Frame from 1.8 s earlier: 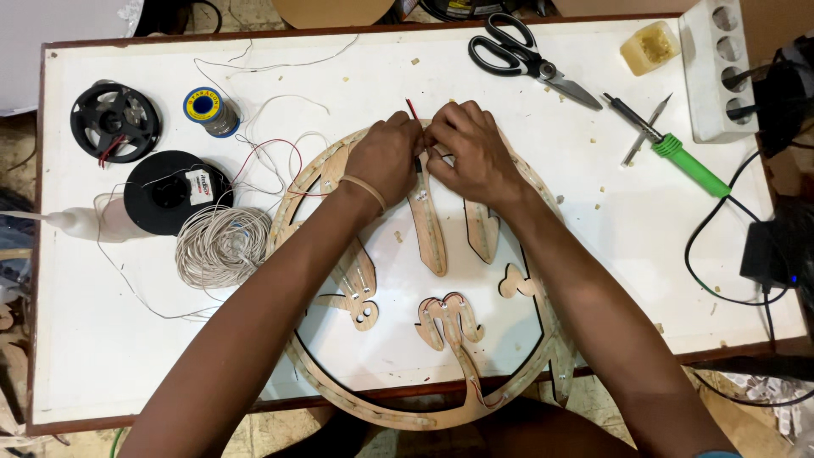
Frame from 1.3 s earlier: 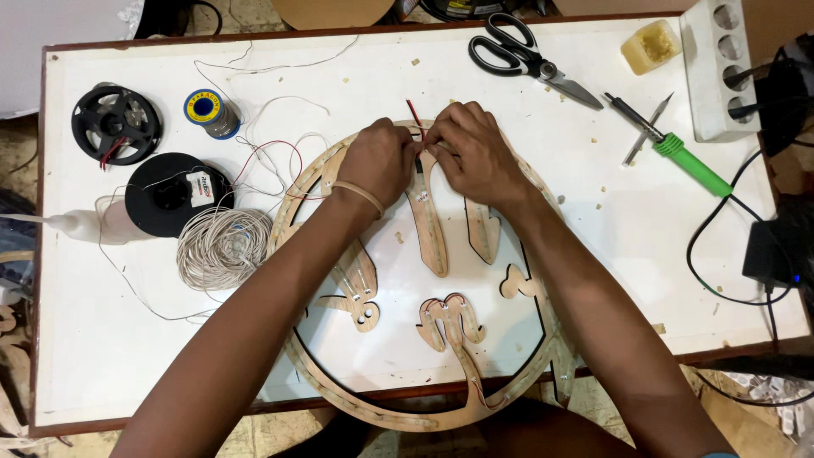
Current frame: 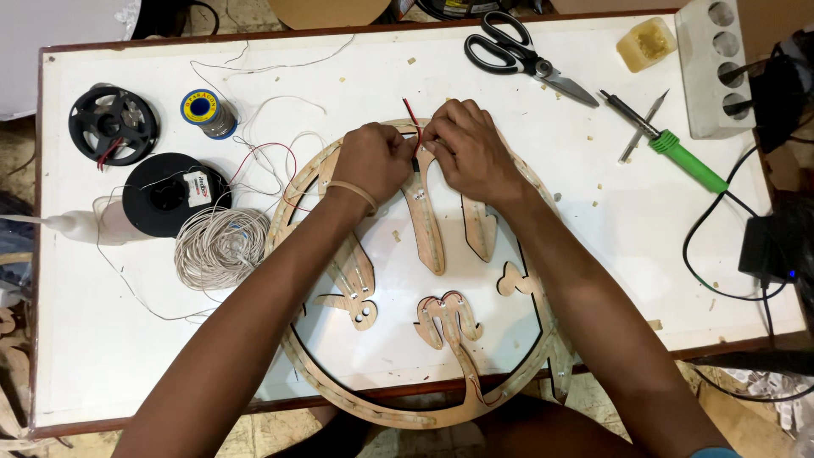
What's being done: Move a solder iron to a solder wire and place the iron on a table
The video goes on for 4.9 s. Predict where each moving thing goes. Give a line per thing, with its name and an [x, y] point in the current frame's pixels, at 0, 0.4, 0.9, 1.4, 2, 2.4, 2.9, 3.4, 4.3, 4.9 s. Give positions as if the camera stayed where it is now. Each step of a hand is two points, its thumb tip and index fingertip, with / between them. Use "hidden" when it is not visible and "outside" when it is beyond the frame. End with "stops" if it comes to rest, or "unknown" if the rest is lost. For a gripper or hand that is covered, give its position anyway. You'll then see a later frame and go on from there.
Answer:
green-handled soldering iron: [666, 144] [666, 144] [666, 144] [666, 144] [666, 144] [666, 144] [676, 134] [625, 138] [555, 152] [538, 141]
right hand: [428, 143]/[429, 144] [429, 143]/[428, 143] [423, 142]/[424, 134] [428, 147]/[428, 128] [427, 147]/[426, 127] [596, 110]/[602, 110] [692, 161]/[686, 155] [658, 92]/[683, 93] [600, 156]/[585, 153] [578, 143]/[572, 137]

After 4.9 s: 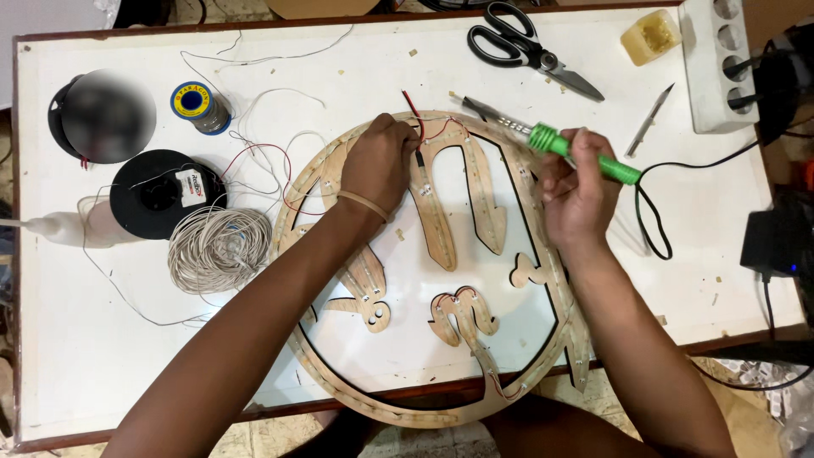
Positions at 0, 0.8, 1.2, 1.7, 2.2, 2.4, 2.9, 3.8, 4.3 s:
green-handled soldering iron: [544, 139] [498, 162] [495, 164] [494, 167] [493, 168] [492, 167] [492, 168] [508, 161] [761, 122]
left hand: [415, 143]/[415, 145] [414, 143]/[412, 147] [414, 142]/[412, 146] [415, 142]/[412, 147] [416, 142]/[413, 145] [416, 143]/[413, 146] [416, 143]/[413, 146] [413, 145]/[413, 147] [459, 169]/[452, 140]
right hand: [583, 140]/[576, 134] [535, 157]/[531, 161] [532, 159]/[529, 160] [530, 161]/[526, 161] [530, 161]/[526, 161] [530, 161]/[525, 160] [529, 161]/[526, 160] [547, 154]/[542, 155] [707, 140]/[691, 144]

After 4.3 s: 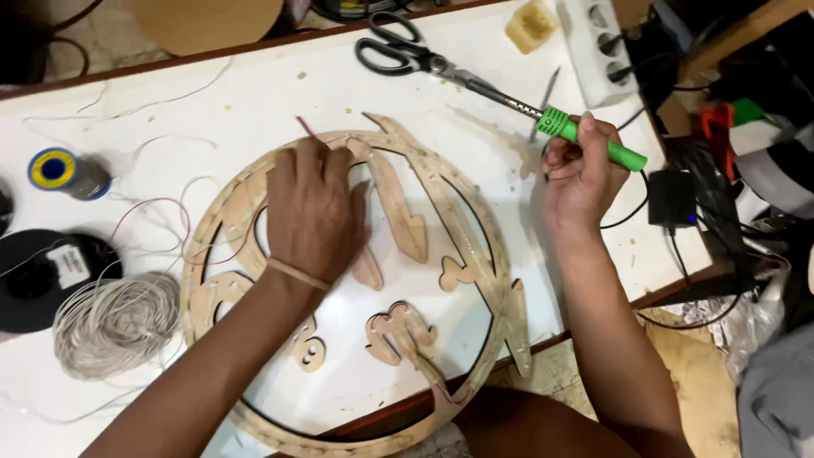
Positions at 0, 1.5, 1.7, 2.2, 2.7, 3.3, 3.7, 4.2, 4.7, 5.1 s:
green-handled soldering iron: [555, 123] [669, 91] [643, 104] [581, 135] [558, 159] [547, 175] [513, 147] [509, 141] [513, 136] [509, 132]
slim metal tweezers: [544, 104] [515, 136] [519, 143] [501, 121] stops
left hand: [363, 187]/[348, 159] [494, 173]/[482, 165] [490, 178]/[477, 170] [425, 208]/[414, 193] [352, 223]/[345, 203] [344, 227]/[339, 208] [342, 229]/[339, 213] [340, 231]/[335, 216] [347, 231]/[343, 214] [351, 233]/[343, 216]
right hand: [586, 118]/[575, 123] [704, 94]/[690, 104] outside [617, 127]/[594, 135] [595, 158]/[572, 173] [558, 195]/[573, 169] [523, 164]/[531, 151] [519, 157]/[522, 143] [518, 153]/[526, 130] [516, 148]/[517, 123]

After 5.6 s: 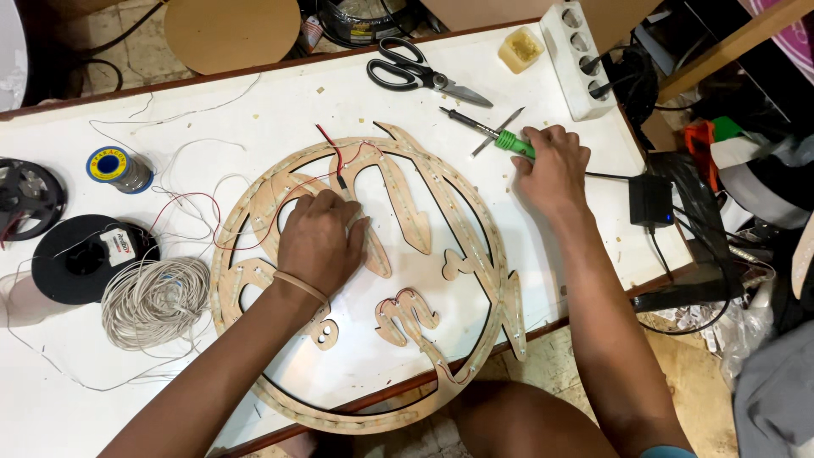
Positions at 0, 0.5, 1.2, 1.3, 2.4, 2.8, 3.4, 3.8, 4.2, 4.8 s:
left hand: [361, 227]/[357, 212] [359, 222]/[357, 218] [368, 222]/[365, 218] [383, 222]/[379, 215] [269, 188]/[271, 179] [311, 158]/[308, 128] [335, 181]/[340, 175] [332, 178]/[334, 174] stops
right hand: [518, 162]/[525, 134] [697, 166]/[693, 195] [665, 146]/[669, 132] [611, 171]/[615, 157] [397, 168]/[399, 161] [374, 139]/[367, 131] [351, 168]/[343, 164] [350, 169]/[346, 166] stops

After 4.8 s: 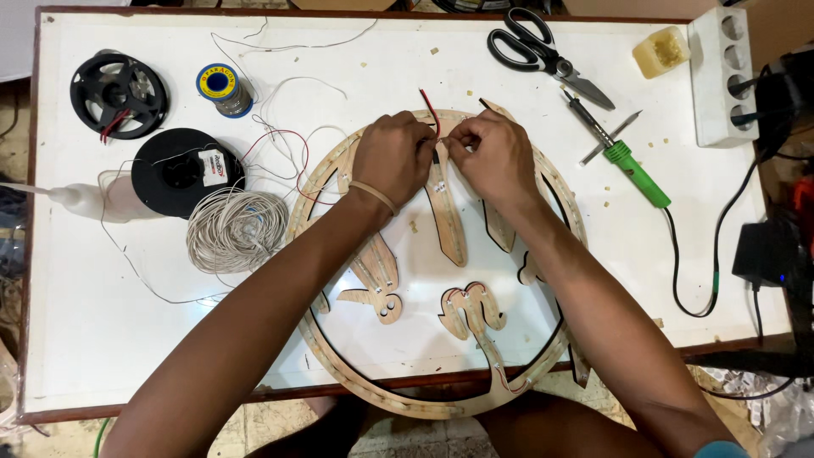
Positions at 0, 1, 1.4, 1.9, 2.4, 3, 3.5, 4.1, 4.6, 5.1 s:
right hand: [452, 142]/[454, 143] [451, 137]/[451, 143] [447, 143]/[453, 143] [486, 138]/[488, 141] [454, 147]/[448, 140] [487, 133]/[484, 109] [461, 141]/[457, 131] [452, 144]/[449, 140] stops

